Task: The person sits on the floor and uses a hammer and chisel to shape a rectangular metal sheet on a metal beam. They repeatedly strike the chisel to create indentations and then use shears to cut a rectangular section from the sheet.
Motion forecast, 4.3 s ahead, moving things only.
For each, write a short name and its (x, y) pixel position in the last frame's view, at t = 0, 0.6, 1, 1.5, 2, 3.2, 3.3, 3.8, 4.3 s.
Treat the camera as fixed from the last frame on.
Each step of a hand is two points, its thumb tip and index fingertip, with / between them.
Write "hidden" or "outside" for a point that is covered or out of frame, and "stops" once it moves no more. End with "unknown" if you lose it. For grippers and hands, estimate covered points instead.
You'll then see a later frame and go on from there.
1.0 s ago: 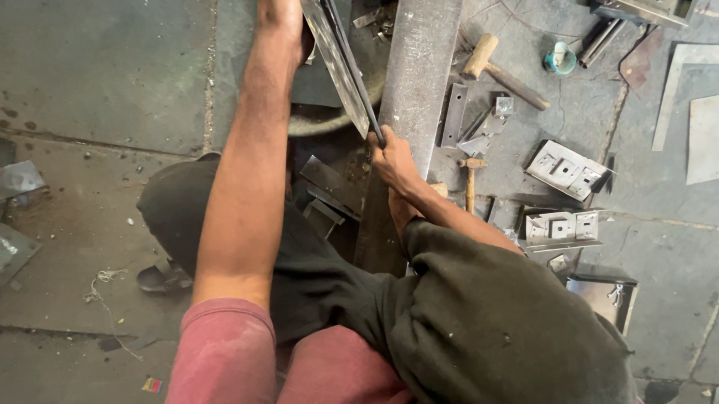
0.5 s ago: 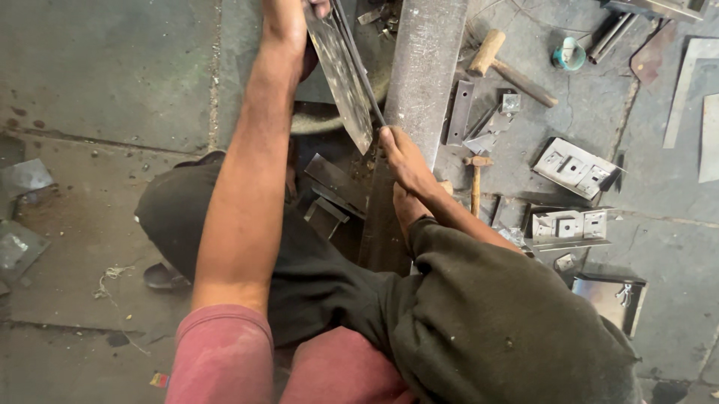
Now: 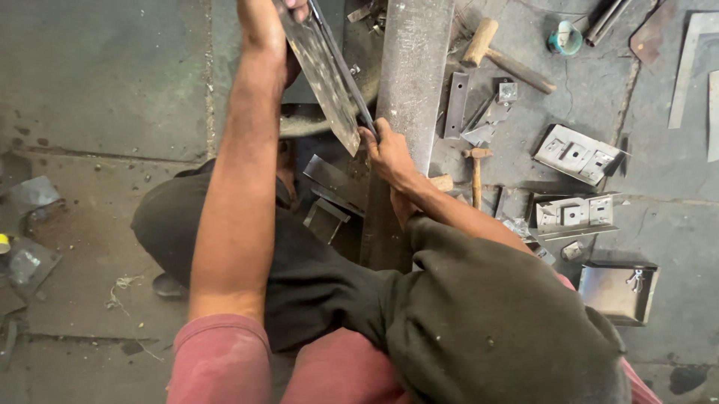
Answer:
metal sheet with rectangular cutout: (320, 70) (332, 75) (332, 88) (332, 70) hidden (474, 38) (471, 49) (494, 125) (494, 125)
long black metal shears: (343, 67) (339, 70) (345, 77) (382, 53) (472, 128) (459, 147) stops
left hand: outside outside/(280, 1) (295, 16)/(309, 17) (294, 11)/(299, 16) unknown
right hand: (360, 128)/(369, 131) (357, 127)/(368, 130) (360, 128)/(366, 128) (385, 101)/(394, 101) (458, 144)/(473, 138) (526, 244)/(529, 248) (519, 274)/(522, 279) (498, 325)/(504, 331) (514, 335)/(517, 349)

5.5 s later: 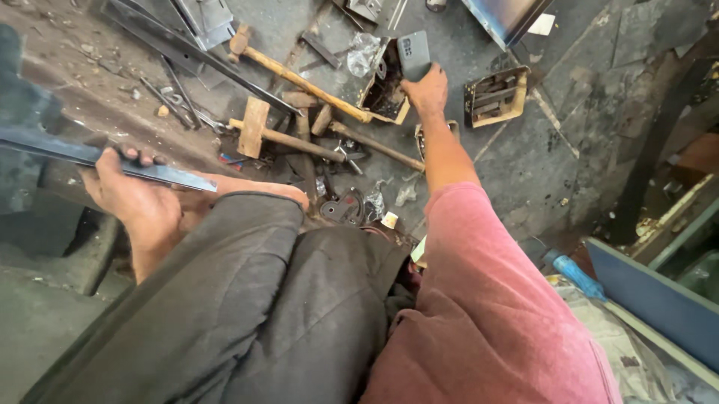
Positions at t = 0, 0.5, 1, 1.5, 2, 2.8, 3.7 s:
long narrow blue steel strip: (95, 157) (108, 167) (90, 173) (63, 177) (68, 189) outside outside
gray smartphone: (415, 56) (452, 128) (446, 133) (446, 133) (446, 133) hidden hidden
left hand: (109, 152)/(92, 141) (118, 160)/(106, 151) (110, 167)/(97, 159) (94, 173)/(79, 164) (95, 184)/(77, 176) (11, 198)/outside outside
right hand: (400, 78)/(435, 58) (429, 131)/(465, 136) (412, 100)/(416, 88) (388, 89)/(390, 81) (371, 106)/(382, 86) (373, 86)/(387, 79) (150, 176)/(126, 174)

